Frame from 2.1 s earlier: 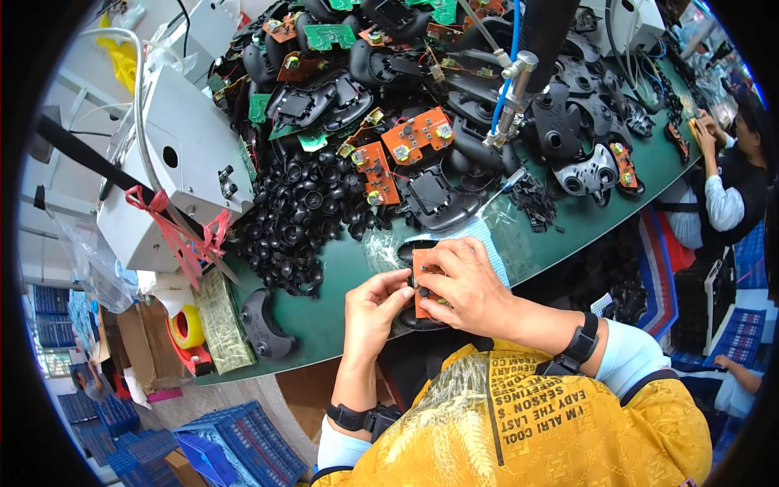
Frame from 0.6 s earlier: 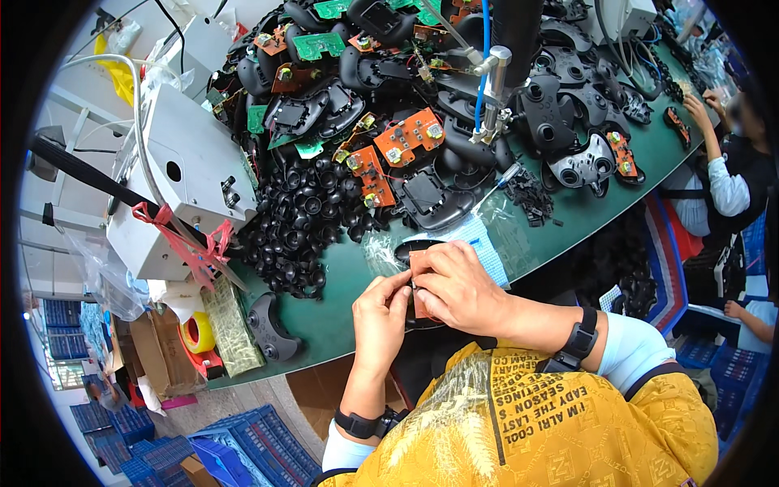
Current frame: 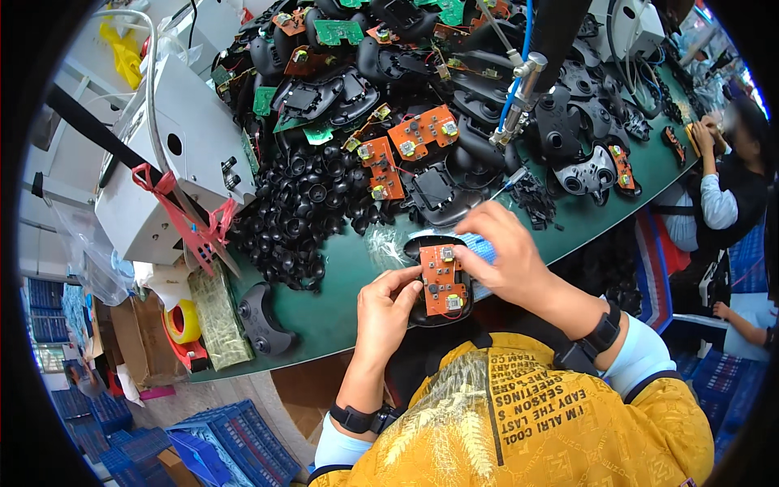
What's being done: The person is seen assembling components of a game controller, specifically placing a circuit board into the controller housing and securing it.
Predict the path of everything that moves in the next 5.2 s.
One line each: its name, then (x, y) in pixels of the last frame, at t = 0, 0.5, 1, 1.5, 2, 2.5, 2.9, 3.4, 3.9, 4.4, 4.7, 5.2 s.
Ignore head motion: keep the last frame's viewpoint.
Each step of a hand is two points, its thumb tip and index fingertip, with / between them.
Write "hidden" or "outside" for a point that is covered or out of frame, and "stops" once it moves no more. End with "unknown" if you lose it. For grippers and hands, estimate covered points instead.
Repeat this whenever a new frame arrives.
orange circuit board: (443, 279) (436, 280) (436, 279) (444, 289) (450, 274) (445, 261) (453, 272) (429, 274) (442, 267) (445, 262) (447, 271) (451, 273)
black controller housing: (428, 300) (423, 300) (425, 303) (432, 305) (442, 302) (442, 302) (459, 282) (440, 272) (455, 265) (460, 257) (455, 263) (461, 269)
small black plastic clip: (421, 281) (420, 280) (423, 278) hidden hidden hidden hidden hidden hidden hidden hidden (491, 266)
left hand: (415, 284)/(419, 269) (416, 282)/(419, 267) (419, 280)/(420, 266) (423, 280)/(424, 274) (432, 285)/(432, 273) (436, 301)/(425, 265) (414, 241)/(409, 215) (415, 310)/(385, 285) (430, 285)/(433, 272) (446, 281)/(445, 269) (453, 283)/(449, 275) (455, 284)/(452, 277)
right hand: (459, 250)/(467, 233) (440, 294)/(436, 277) (439, 294)/(433, 264) (440, 281)/(440, 272) (452, 281)/(453, 270) (441, 308)/(440, 298) (496, 291)/(495, 292) (515, 255)/(519, 251) (520, 263)/(524, 254) (521, 261)/(521, 252) (521, 256)/(523, 251) (498, 261)/(492, 263)

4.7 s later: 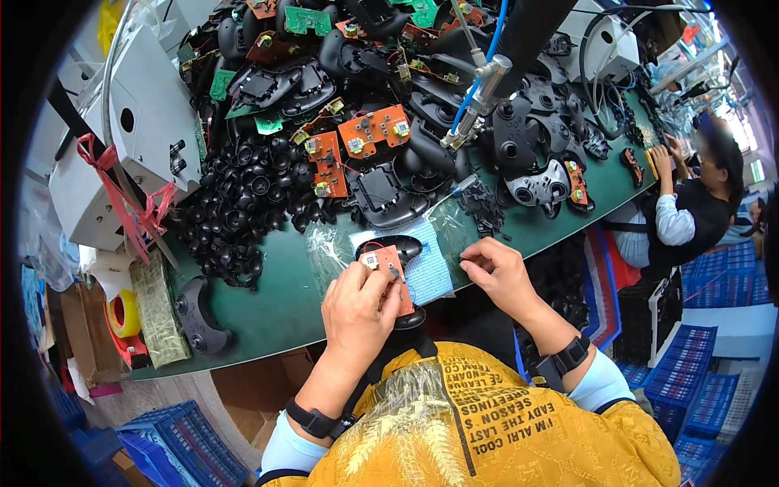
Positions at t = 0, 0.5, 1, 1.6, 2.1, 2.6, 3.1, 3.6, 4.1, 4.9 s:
orange circuit board: (388, 275) (392, 277) (396, 274) (399, 276) (403, 275) (404, 275) (400, 271) (396, 289) (400, 283) (398, 288)
black controller housing: (397, 268) (403, 273) (407, 274) (410, 270) (414, 268) (416, 267) (414, 269) (385, 299) stops
small black plastic clip: hidden (434, 272) (419, 276) (421, 277) (420, 279) hidden hidden hidden (384, 253) (384, 257)
left hand: (393, 288)/(390, 279) (395, 289)/(393, 281) (398, 285)/(390, 277) (401, 282)/(392, 277) (404, 281)/(395, 277) (406, 281)/(398, 277) (405, 284)/(395, 270) (375, 310)/(360, 285) (380, 306)/(359, 261) (395, 332)/(365, 262)
right hand: (466, 264)/(468, 259) (442, 267)/(435, 270) (423, 271)/(418, 273) (428, 272)/(423, 274) (425, 273)/(426, 278) (423, 274)/(425, 280) (440, 251)/(438, 255) (413, 274)/(406, 248) (427, 271)/(411, 250) (424, 277)/(414, 261)

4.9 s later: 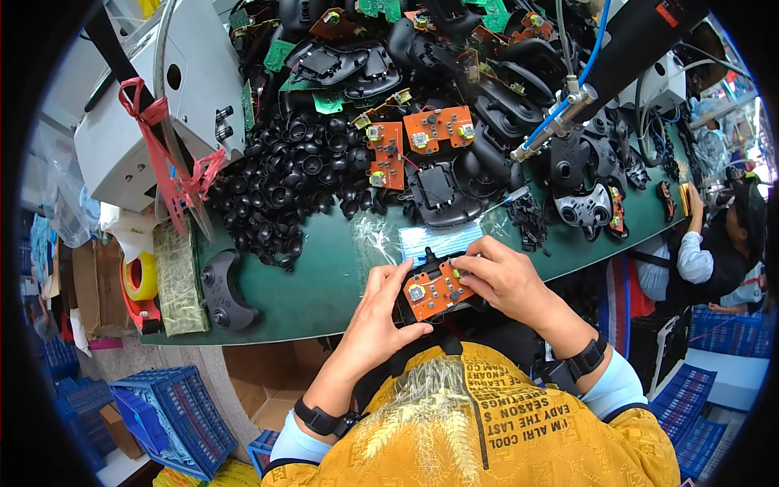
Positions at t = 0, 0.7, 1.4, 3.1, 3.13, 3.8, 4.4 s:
black controller housing: (428, 296) (429, 295) (429, 296) (428, 312) stops
left hand: (428, 331)/(410, 258) (429, 331)/(414, 258) (430, 327)/(414, 261) (430, 277)/(421, 252) (428, 275)/(421, 252) (429, 264)/(435, 251) (428, 268)/(428, 260)

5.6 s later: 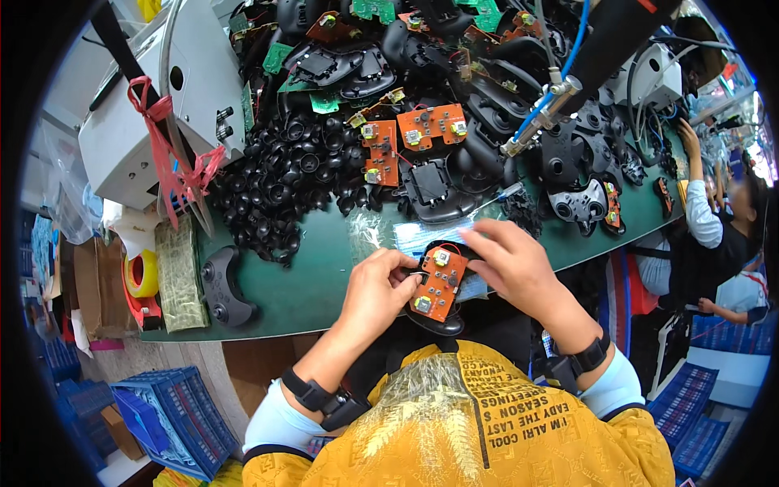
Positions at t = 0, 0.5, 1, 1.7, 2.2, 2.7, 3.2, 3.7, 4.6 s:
black controller housing: (438, 300) (450, 293) (450, 293) (453, 296) (451, 291) (448, 284) stops
small black plastic clip: (419, 274) (421, 289) hidden hidden hidden hidden hidden hidden hidden
left hand: (418, 279)/(414, 268) (417, 299)/(414, 281) (415, 299)/(416, 285) (438, 338)/(431, 275) (433, 332)/(433, 276) (438, 324)/(432, 269) stops
right hand: (476, 268)/(464, 245) (465, 289)/(464, 267) (459, 294)/(457, 271) (457, 276)/(450, 258) (476, 280)/(469, 263) (478, 312)/(475, 294) (474, 318)/(472, 299) (474, 312)/(472, 302) (478, 324)/(473, 308)

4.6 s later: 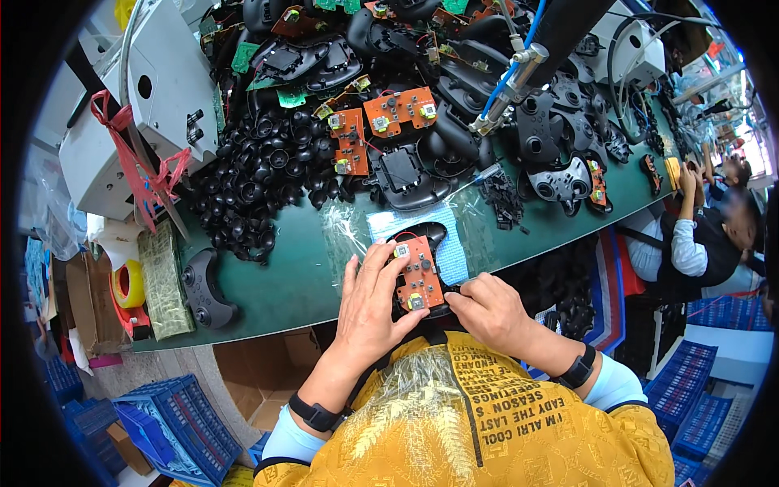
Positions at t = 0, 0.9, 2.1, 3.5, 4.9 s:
orange circuit board: (416, 274) (416, 273) (412, 274) (397, 278) (410, 274)
black controller housing: (425, 272) (425, 271) (419, 271) (400, 274) (413, 274)
left hand: (418, 314)/(407, 257) (419, 313)/(405, 254) (416, 310)/(404, 265) (402, 312)/(381, 256) (410, 310)/(398, 241)
right hand: (459, 312)/(453, 296) (459, 297)/(456, 282) (454, 296)/(452, 280) (441, 303)/(445, 293) (449, 294)/(445, 283)

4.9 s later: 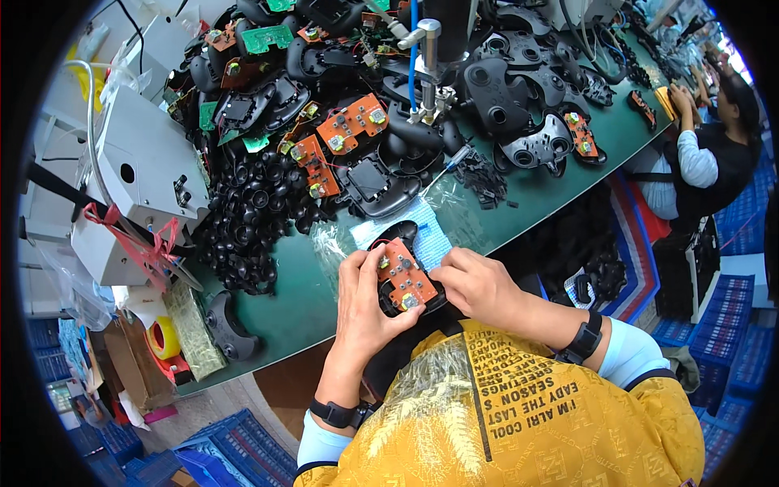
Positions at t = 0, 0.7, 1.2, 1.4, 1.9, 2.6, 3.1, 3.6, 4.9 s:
orange circuit board: (404, 275) (407, 276) (403, 278) (403, 278) (402, 277) (406, 280) (407, 275) (400, 275) (379, 288)
black controller housing: (407, 274) (411, 272) (408, 275) (408, 274) (407, 273) (412, 281) (414, 273) (406, 273) (384, 285)
right hand: (448, 286)/(440, 277) (457, 306)/(441, 283) (458, 330)/(434, 290) (453, 334)/(433, 286) (462, 323)/(440, 284) (414, 252)/(394, 241) (463, 278)/(449, 271) (467, 312)/(448, 295) (458, 324)/(432, 302)

